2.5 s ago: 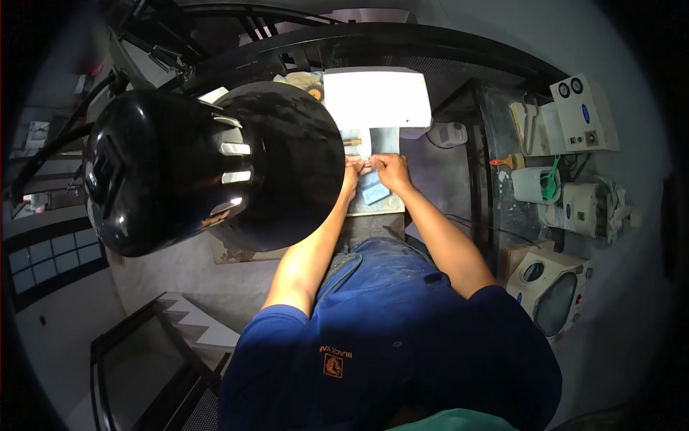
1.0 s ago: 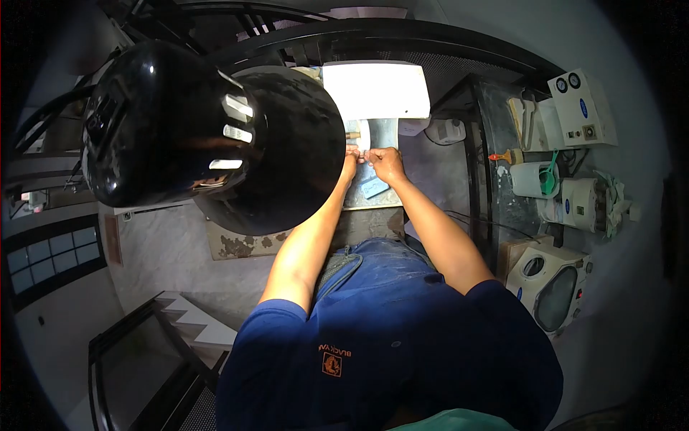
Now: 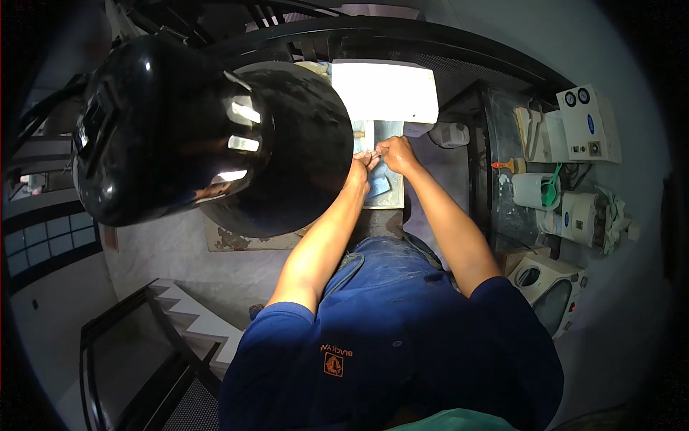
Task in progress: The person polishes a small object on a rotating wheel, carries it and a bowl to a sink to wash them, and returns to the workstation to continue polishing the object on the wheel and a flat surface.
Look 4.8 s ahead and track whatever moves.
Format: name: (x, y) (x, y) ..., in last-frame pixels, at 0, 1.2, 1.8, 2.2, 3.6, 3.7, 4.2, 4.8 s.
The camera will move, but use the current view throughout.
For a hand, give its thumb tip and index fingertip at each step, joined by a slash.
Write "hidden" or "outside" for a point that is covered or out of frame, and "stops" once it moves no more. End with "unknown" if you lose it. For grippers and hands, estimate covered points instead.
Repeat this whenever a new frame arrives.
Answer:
small pink denture piece: (374, 154) (362, 157) (340, 180) (318, 206) (362, 174) (364, 170) (360, 154) (360, 152)
left hand: (370, 150)/(368, 148) (356, 151)/(356, 150) (317, 185)/(316, 178) (315, 195)/(313, 183) (362, 173)/(359, 172) (362, 171)/(359, 169) (357, 150)/(360, 150) (355, 150)/(359, 149)
right hand: (381, 145)/(379, 146) (368, 155)/(368, 156) (342, 202)/(336, 196) (326, 210)/(323, 202) (369, 171)/(365, 166) (371, 168)/(366, 163) (368, 152)/(364, 151) (368, 151)/(366, 151)

